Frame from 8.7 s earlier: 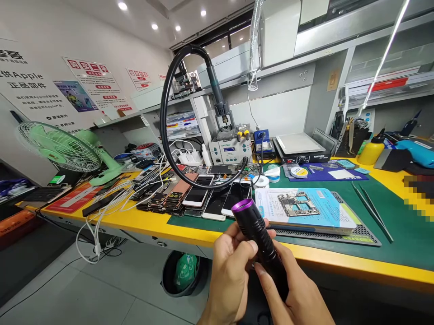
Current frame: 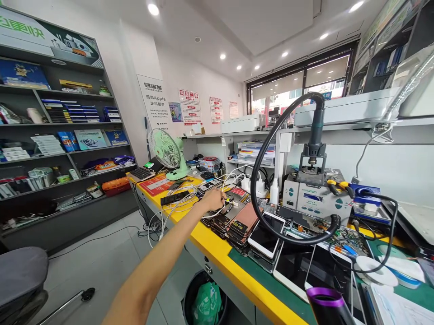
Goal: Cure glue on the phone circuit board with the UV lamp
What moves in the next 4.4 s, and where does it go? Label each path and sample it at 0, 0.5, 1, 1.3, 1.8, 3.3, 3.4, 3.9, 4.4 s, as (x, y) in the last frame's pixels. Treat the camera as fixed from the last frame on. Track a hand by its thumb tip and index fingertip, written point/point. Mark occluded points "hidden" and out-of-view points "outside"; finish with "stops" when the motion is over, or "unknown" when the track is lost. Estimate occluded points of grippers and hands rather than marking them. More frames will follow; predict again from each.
white charging cable with yellow tag: (216, 211) (200, 215) (238, 267) (288, 282) (295, 288) (305, 291) (306, 291) (302, 288) (289, 249)
left hand: (227, 202)/(226, 196) (216, 181)/(215, 173) (228, 209)/(223, 211) outside outside outside outside outside outside/(296, 286)

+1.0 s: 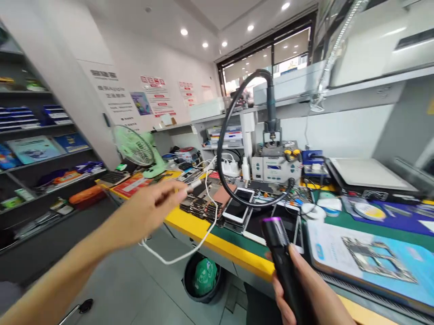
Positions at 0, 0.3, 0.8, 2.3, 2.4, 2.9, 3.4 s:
black UV flashlight with purple rim: (288, 269) (293, 279) (302, 288) (292, 275) (292, 275) (297, 276) (271, 275)
white charging cable with yellow tag: (205, 237) (237, 235) (244, 239) (251, 239) (251, 239) (251, 237) (241, 212)
left hand: (188, 192)/(188, 195) (257, 282)/(261, 285) (269, 283)/(267, 290) (276, 288)/(280, 286) (277, 288)/(280, 291) (266, 274)/(275, 274) (252, 270)/(248, 237)
right hand: (285, 242)/(268, 263) (289, 242)/(276, 292) (299, 251)/(282, 291) (289, 255)/(273, 265) (290, 255)/(274, 263) (310, 265)/(278, 251) (274, 300)/(274, 251)

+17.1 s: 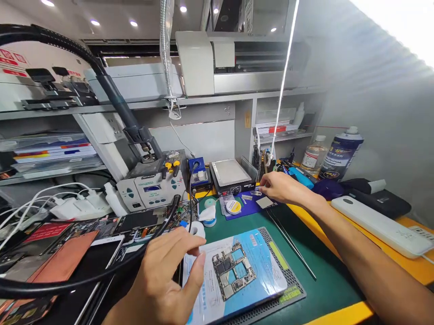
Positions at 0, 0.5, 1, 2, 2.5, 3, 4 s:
right hand: (256, 191)/(259, 187) (249, 197)/(250, 192) (246, 195)/(247, 190) (239, 198)/(241, 192) (251, 191)/(253, 184) (253, 192)/(255, 184) (252, 189)/(255, 181)

